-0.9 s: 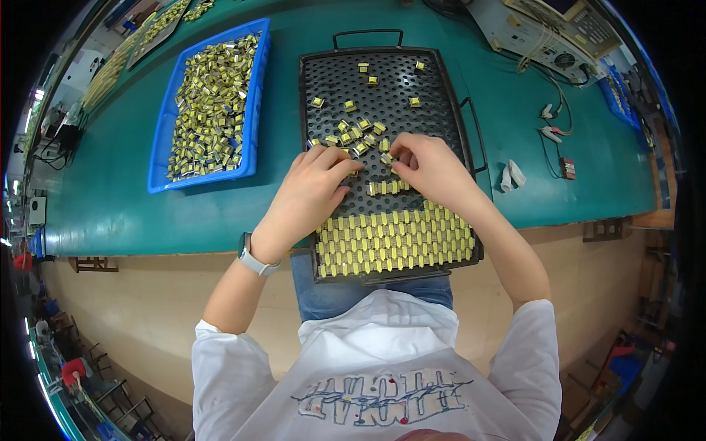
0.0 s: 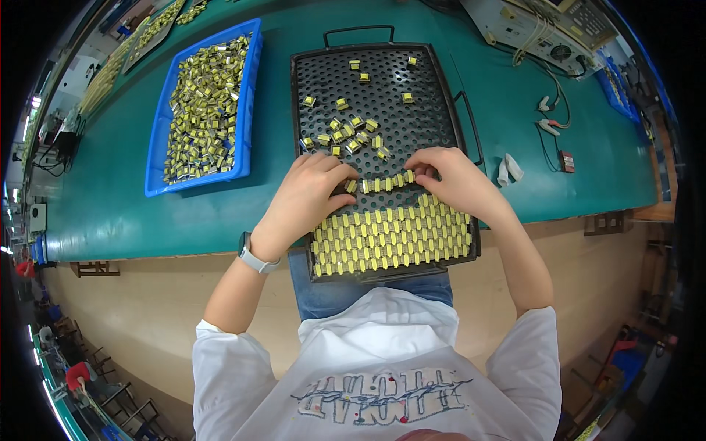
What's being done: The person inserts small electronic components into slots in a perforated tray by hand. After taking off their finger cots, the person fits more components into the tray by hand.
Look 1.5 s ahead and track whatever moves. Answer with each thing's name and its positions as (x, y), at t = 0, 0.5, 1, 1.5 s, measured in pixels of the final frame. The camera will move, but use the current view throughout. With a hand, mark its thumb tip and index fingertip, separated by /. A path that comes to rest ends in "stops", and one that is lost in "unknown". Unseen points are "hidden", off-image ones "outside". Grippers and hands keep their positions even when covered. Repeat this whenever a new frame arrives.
left hand: (351, 198)/(354, 180) (354, 199)/(352, 179) (397, 218)/(403, 194) (403, 211)/(406, 188)

